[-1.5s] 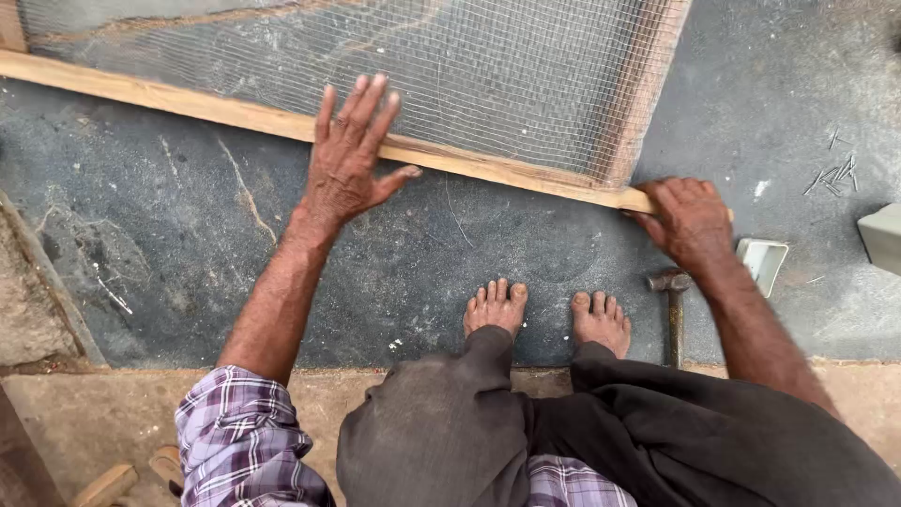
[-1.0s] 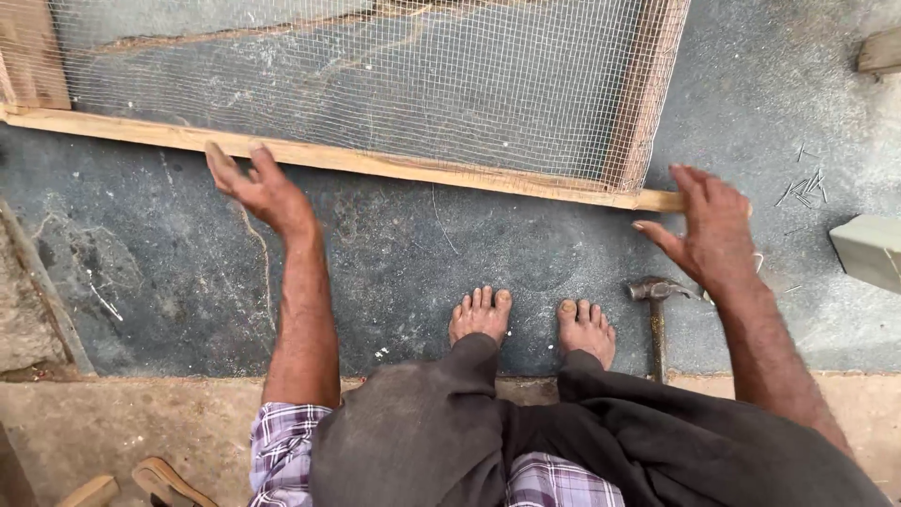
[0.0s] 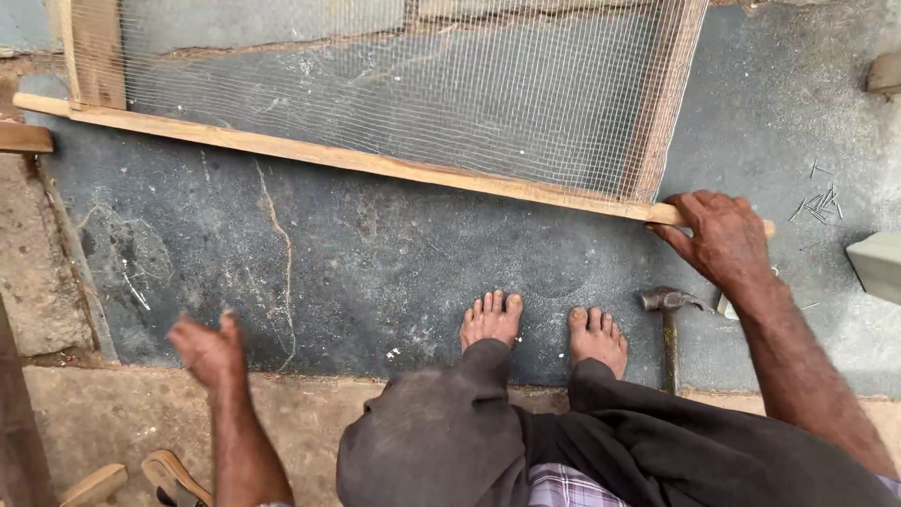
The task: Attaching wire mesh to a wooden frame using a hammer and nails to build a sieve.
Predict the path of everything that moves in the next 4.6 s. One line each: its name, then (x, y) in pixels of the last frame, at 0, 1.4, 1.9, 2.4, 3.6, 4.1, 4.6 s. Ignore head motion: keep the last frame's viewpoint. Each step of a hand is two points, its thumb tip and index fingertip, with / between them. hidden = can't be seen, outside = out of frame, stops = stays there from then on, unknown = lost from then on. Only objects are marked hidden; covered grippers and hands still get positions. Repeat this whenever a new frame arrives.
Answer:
wooden sieve frame with wire mesh: (380, 77) (380, 92) (360, 96) (378, 94) (365, 108) (384, 97) (384, 97)
left hand: (227, 312)/(185, 314) (283, 90)/(287, 126) (259, 88)/(268, 111) (267, 131)/(280, 143) (279, 143)/(282, 158) (472, 161)/(466, 126) (517, 175)/(494, 94)
right hand: (653, 234)/(671, 207) (623, 184)/(637, 148) (448, 200)/(424, 135) (465, 221)/(438, 155) (491, 191)/(441, 176) (486, 200)/(440, 187) (836, 179)/(843, 167)

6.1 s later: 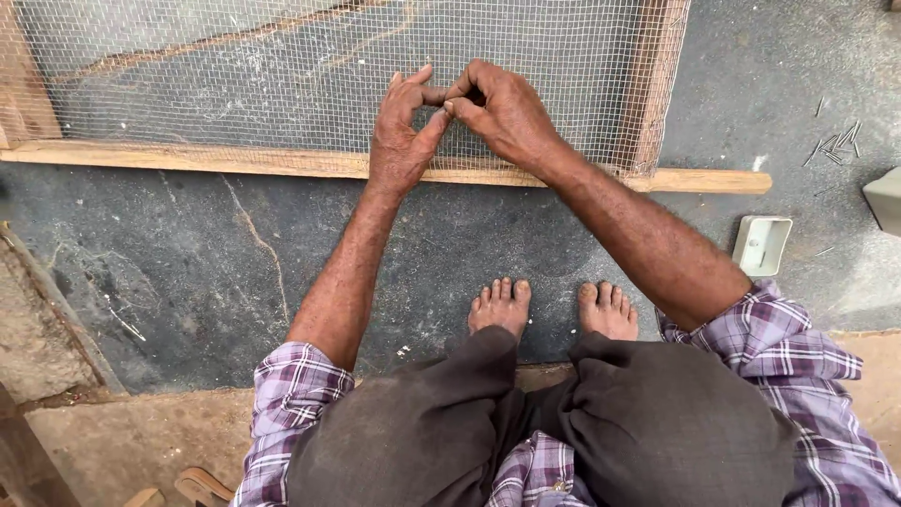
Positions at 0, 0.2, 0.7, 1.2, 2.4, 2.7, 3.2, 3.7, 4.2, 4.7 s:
wooden sieve frame with wire mesh: (345, 70) (345, 70) (345, 70) (454, 34) (379, 94) (454, 66) stops
small metal nail: (446, 106) (449, 103) (434, 99) (479, 102) (413, 101) (397, 102) (481, 161) (651, 234) (544, 93) (559, 122)
left hand: (453, 112)/(450, 100) (444, 109)/(440, 99) (439, 107)/(443, 87) (480, 102)/(483, 94) (416, 107)/(418, 89) (402, 109)/(399, 91) (477, 165)/(473, 161) (649, 236)/(643, 231) (547, 101)/(544, 80) (555, 132)/(558, 120)
right hand: (451, 101)/(462, 103) (455, 102)/(464, 105) (587, 110)/(613, 67) (713, 200)/(738, 175) (500, 215)/(487, 155) (518, 189)/(484, 168) (526, 193)/(500, 163) (649, 244)/(644, 243) (576, 293)/(590, 284) (580, 294)/(591, 289)

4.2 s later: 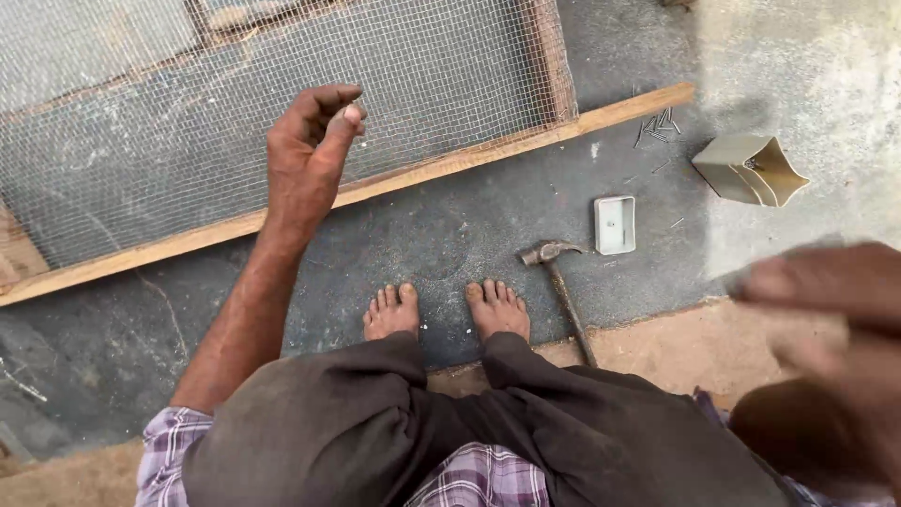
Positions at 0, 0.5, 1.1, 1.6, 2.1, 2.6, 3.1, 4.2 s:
wooden sieve frame with wire mesh: (275, 99) (275, 99) (275, 99) (311, 44) (292, 46) (293, 58) (225, 88) (225, 88)
claw hammer: (563, 293) (563, 293) (563, 293) (593, 273) (595, 255) (589, 264) (577, 250) hidden
small metal nail: (355, 104) (391, 130) hidden hidden hidden hidden hidden hidden
left hand: (356, 111)/(356, 93) (387, 139)/(392, 128) (566, 81)/(563, 55) (559, 117)/(529, 106) (523, 157)/(529, 135) (512, 138)/(518, 146) (385, 148)/(406, 102) outside
right hand: (472, 289)/(489, 280) (478, 290)/(491, 284) (585, 306)/(611, 286) (610, 307)/(613, 297) (617, 294)/(618, 266) (598, 300)/(606, 267) (586, 287)/(593, 257) (310, 397)/(313, 386)

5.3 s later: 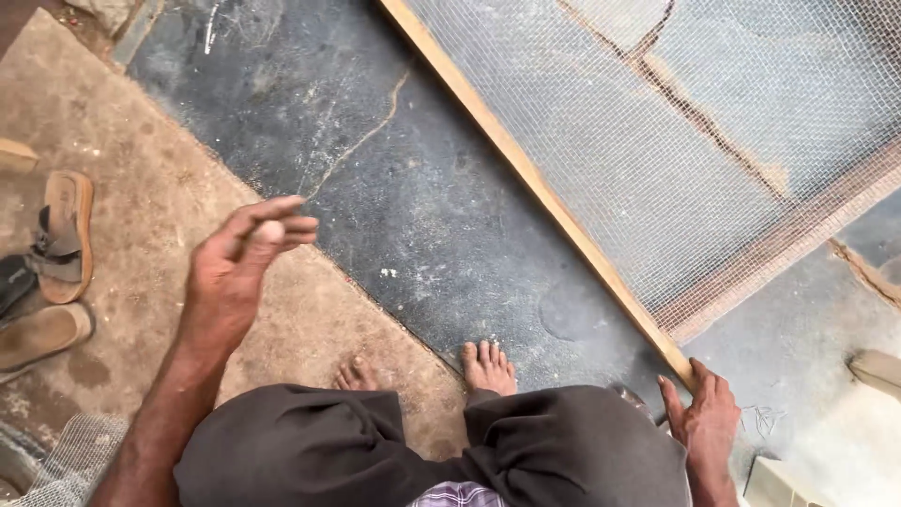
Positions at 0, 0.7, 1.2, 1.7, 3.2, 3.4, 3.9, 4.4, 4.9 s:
wooden sieve frame with wire mesh: (683, 134) (667, 137) (672, 141) (631, 135) (631, 135) (631, 135) (657, 142) (692, 176) (738, 129)
claw hammer: (633, 401) (633, 401) (633, 401) (633, 401) (601, 444) (611, 432) (589, 435) (598, 440) (598, 440)
left hand: (261, 219)/(281, 202) (355, 205)/(351, 180) (464, 118)/(447, 93) (516, 189)/(541, 136) (650, 333)/(699, 322) (626, 340)/(692, 318) (634, 350)/(667, 332) (637, 350)/(691, 330) (666, 394)/(675, 372)
right hand: (662, 380)/(693, 361) (655, 358)/(679, 346) (658, 364)/(687, 354) (515, 382)/(530, 374) (509, 408)/(516, 399) (573, 459)/(576, 469) (559, 455)/(571, 471) (573, 450)/(611, 448) (577, 449)/(616, 446)

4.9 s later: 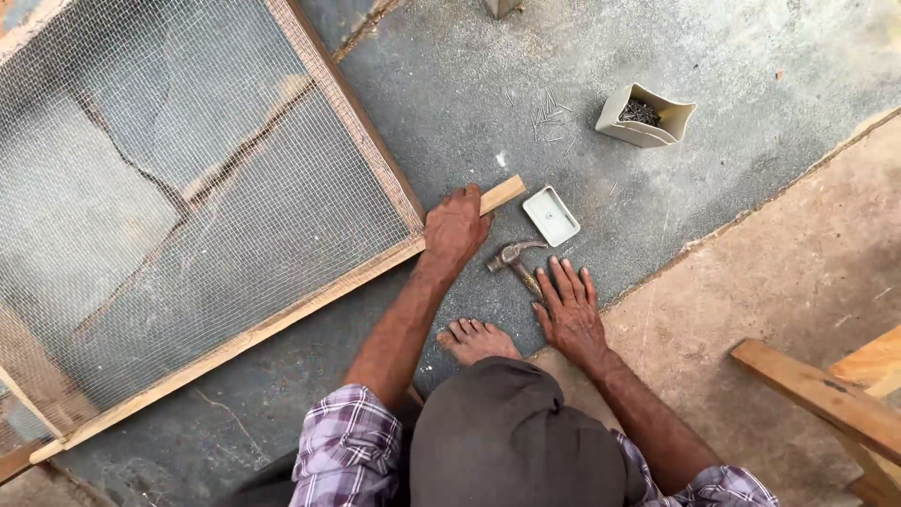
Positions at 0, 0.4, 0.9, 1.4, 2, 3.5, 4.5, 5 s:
wooden sieve frame with wire mesh: (169, 197) (179, 202) (200, 284) stops
claw hammer: (525, 277) (525, 277) (525, 277) (525, 277) (525, 277) (525, 277) (525, 277) (545, 285)
small metal nail: hidden hidden hidden hidden hidden (271, 279) (348, 268) (346, 268)
left hand: (492, 214)/(474, 198) (497, 219)/(476, 198) (388, 230)/(378, 183) (382, 304)/(364, 258) (385, 294)/(372, 262) (268, 279)/(270, 280) (352, 274)/(350, 271) (349, 274)/(345, 272)
right hand: (536, 305)/(540, 269) (539, 304)/(544, 269) (567, 289)/(575, 262) (502, 111)/(505, 94) (525, 80)/(530, 63) (383, 272)/(369, 243) (471, 291)/(458, 258) (545, 328)/(559, 306)

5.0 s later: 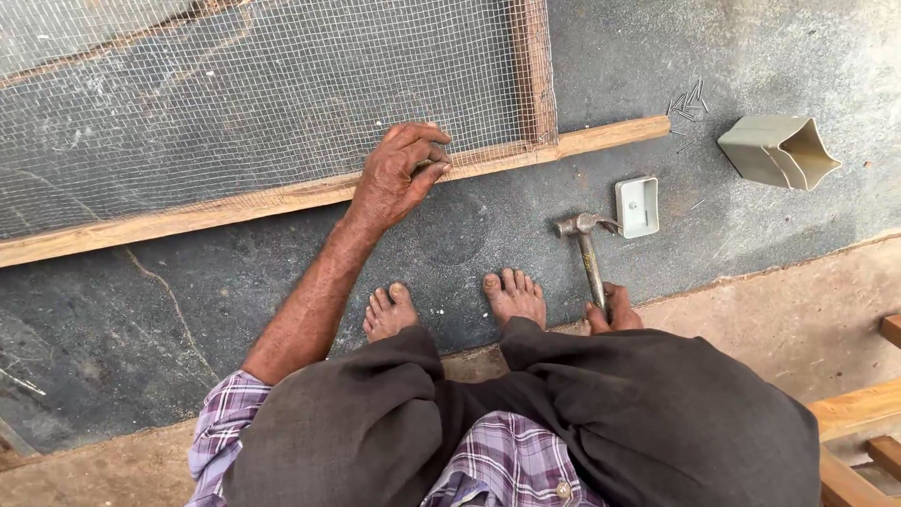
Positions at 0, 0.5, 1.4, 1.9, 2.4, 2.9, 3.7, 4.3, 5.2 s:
claw hammer: (591, 265) (506, 197) (501, 187) (482, 195) (495, 217) (476, 186) (585, 238) (522, 255) (522, 255)
left hand: (449, 168)/(443, 165) (452, 173)/(446, 166) (459, 185)/(432, 109) (452, 170)/(436, 109) (452, 178)/(426, 111) (448, 174)/(427, 104) (467, 171)/(452, 100) (303, 197)/(255, 142) (355, 204)/(346, 146)
right hand: (586, 304)/(605, 288) (542, 256)/(537, 208) (552, 245)/(545, 200) (527, 244)/(519, 199) (542, 256)/(539, 216) (538, 233)/(526, 189) (587, 261)/(585, 248) (672, 128)/(683, 126) (426, 131)/(418, 124)

